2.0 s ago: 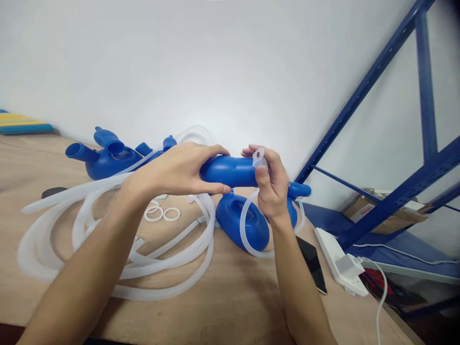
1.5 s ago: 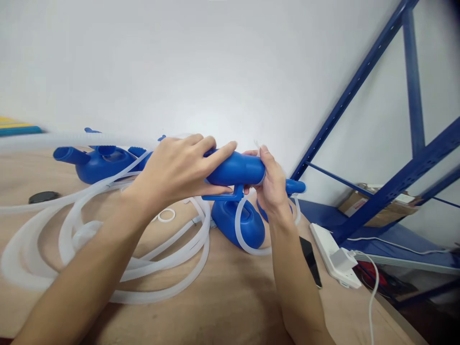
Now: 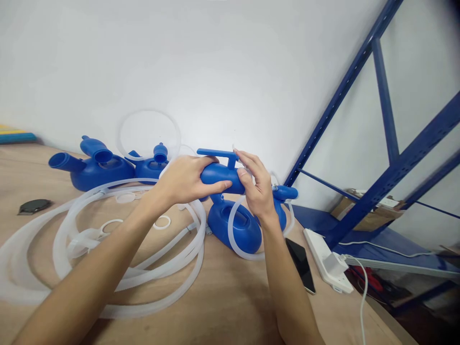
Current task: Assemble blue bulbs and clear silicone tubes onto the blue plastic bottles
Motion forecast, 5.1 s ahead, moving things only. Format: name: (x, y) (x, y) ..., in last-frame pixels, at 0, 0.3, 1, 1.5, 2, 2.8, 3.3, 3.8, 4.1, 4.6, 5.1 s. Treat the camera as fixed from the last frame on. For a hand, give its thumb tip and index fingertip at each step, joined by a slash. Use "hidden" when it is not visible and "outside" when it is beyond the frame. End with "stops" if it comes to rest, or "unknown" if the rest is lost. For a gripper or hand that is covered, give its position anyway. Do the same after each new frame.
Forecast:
blue bulb with handle: (221, 178) (224, 177) (224, 176) (223, 178) (222, 179) (225, 191) (223, 191) (226, 195) (225, 195) (224, 191) (226, 162)
translucent cap with strap: hidden hidden (247, 172) (247, 177) (247, 182) (250, 196) (247, 197) (254, 207) (254, 201) (251, 198) (254, 160)
clear silicone tube: (147, 110) (141, 102) (141, 102) (140, 101) (141, 102) (147, 105) (148, 101) (152, 105) (148, 100) (157, 109) (174, 125)
left hand: (233, 182)/(220, 167) (234, 182)/(220, 167) (231, 182)/(219, 165) (231, 184)/(221, 164) (231, 184)/(220, 164) (231, 201)/(224, 174) (228, 198)/(224, 171) (232, 207)/(229, 180) (230, 204)/(227, 177) (232, 200)/(230, 173) (224, 174)/(216, 151)
right hand: (239, 167)/(231, 150) (244, 158)/(237, 155) (255, 159)/(243, 150) (248, 167)/(238, 161) (254, 169)/(242, 164) (247, 183)/(252, 178) (242, 183)/(247, 172) (251, 188)/(256, 179) (249, 184)/(253, 176) (243, 177)/(245, 171) (249, 181)/(240, 178)

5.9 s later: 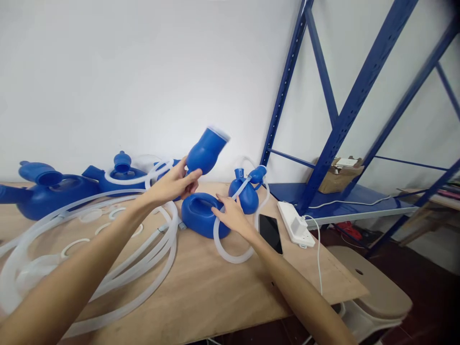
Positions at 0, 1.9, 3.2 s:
blue bulb with handle: (206, 153) (211, 188) hidden
clear silicone tube: (149, 174) (160, 176) hidden
blue bottle with bulb and tube: (244, 195) (242, 194) (235, 194)
left hand: (207, 170)/(202, 169) (217, 207)/(201, 191) unknown
right hand: (213, 207)/(214, 195) (258, 183)/(259, 190) (235, 184)/(234, 176)

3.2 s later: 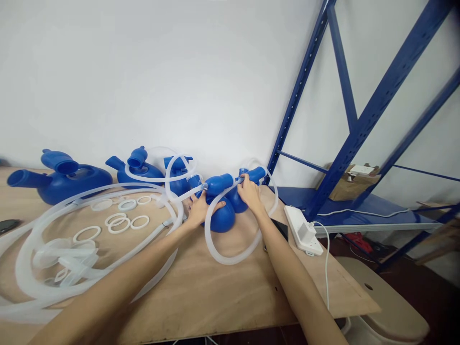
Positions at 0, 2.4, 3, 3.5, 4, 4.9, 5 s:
blue bulb with handle: hidden (217, 185) (163, 145) (123, 84) (227, 76) (228, 179) (229, 179)
translucent cap with strap: hidden hidden (197, 140) (157, 77) (263, 79) (240, 185) (243, 183)
blue plastic bottle: hidden (215, 213) (183, 183) (155, 132) (214, 110) (218, 201) (221, 202)
clear silicone tube: hidden (163, 178) (119, 164) (64, 131) (107, 59) (202, 165) (203, 165)
blue bottle with bulb and tube: (241, 195) (250, 197) (248, 196) (248, 197) (248, 197) (257, 196) (257, 196)
right hand: (242, 184)/(242, 176) (248, 173)/(250, 173) (241, 178)/(245, 172) (247, 185)/(247, 171) (243, 190)/(253, 173) (255, 189)/(257, 171) (256, 189)/(257, 171)

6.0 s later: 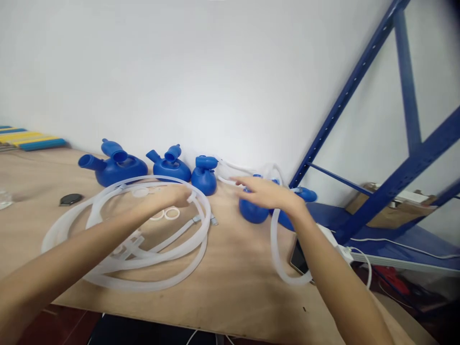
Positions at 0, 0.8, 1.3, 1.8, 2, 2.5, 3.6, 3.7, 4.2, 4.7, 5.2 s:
blue bulb with handle: (206, 163) (203, 162) (203, 162) (196, 164) (194, 164) (198, 160) (196, 176) (195, 175) (162, 201) (156, 209) (156, 209)
blue plastic bottle: (204, 181) (204, 181) (204, 181) (204, 181) (204, 181) (204, 181) (204, 181) (204, 181) (201, 177) (203, 178) (215, 190)
white sealing ring: (172, 213) (176, 211) (177, 210) (177, 210) (178, 210) (175, 152) (190, 171) (189, 170) hidden hidden hidden
small white sealing ring: (174, 193) (174, 193) (174, 193) (174, 193) (174, 193) (174, 193) hidden hidden hidden (165, 191) (164, 193)
left hand: (190, 207)/(190, 203) (176, 216)/(183, 209) (179, 215)/(183, 209) (179, 215)/(184, 209) (178, 215)/(184, 209) (180, 160)/(180, 149) (192, 184)/(200, 165) (193, 182)/(201, 164) (172, 187)/(173, 190) (166, 197)/(170, 190) (157, 200)/(159, 198)
right hand: (238, 188)/(230, 175) (198, 165)/(203, 156) (201, 169)/(201, 157) (195, 170)/(193, 158) (194, 170)/(192, 158) (192, 168)/(196, 149) (194, 186)/(191, 161) (193, 185)/(194, 153) (197, 176)/(200, 171) (199, 176)/(203, 172) (217, 182)/(219, 174)

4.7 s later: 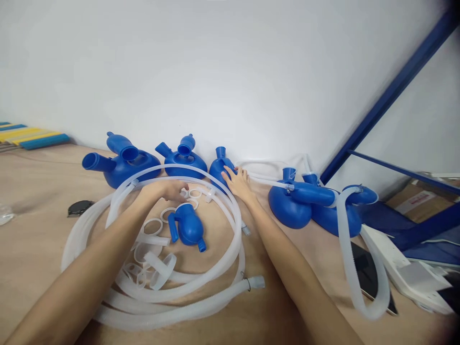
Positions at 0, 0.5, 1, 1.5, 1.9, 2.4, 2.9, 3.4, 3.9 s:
blue plastic bottle: (224, 173) (237, 187) (246, 197) (243, 198) stops
small white sealing ring: (184, 193) (183, 194) (189, 178) (213, 173) (215, 179) stops
left hand: (187, 201)/(189, 190) (177, 203)/(178, 200) (194, 188)/(193, 176) (221, 178)/(211, 171) (221, 187)/(217, 170) (220, 190)/(222, 171) (219, 189)/(219, 174) (217, 189)/(218, 174) (216, 173)/(217, 174)
right hand: (223, 173)/(225, 167) (244, 180)/(245, 170) (259, 189)/(250, 186) (246, 187)/(241, 183) (242, 188)/(239, 184) (242, 188)/(241, 186) (243, 190)/(243, 187) stops

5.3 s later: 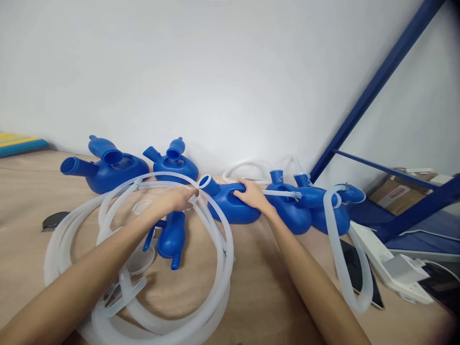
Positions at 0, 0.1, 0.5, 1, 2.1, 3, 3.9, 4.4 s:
clear silicone tube with cap: (165, 328) (166, 325) (170, 333) (171, 325) (187, 312) (225, 289) (239, 287) (240, 286)
left hand: (191, 206)/(197, 198) (188, 201)/(196, 194) (191, 175)/(195, 164) (196, 179)/(200, 170) (206, 193)/(211, 170) (218, 186)/(220, 179) (218, 189)/(222, 189) (218, 186)/(218, 188)
right hand: (235, 191)/(233, 187) (235, 191)/(233, 187) (235, 191)/(234, 189) (235, 191)/(234, 190) (234, 192)/(235, 191) (231, 178)/(229, 187) (219, 189)/(226, 186) (221, 189)/(226, 187)

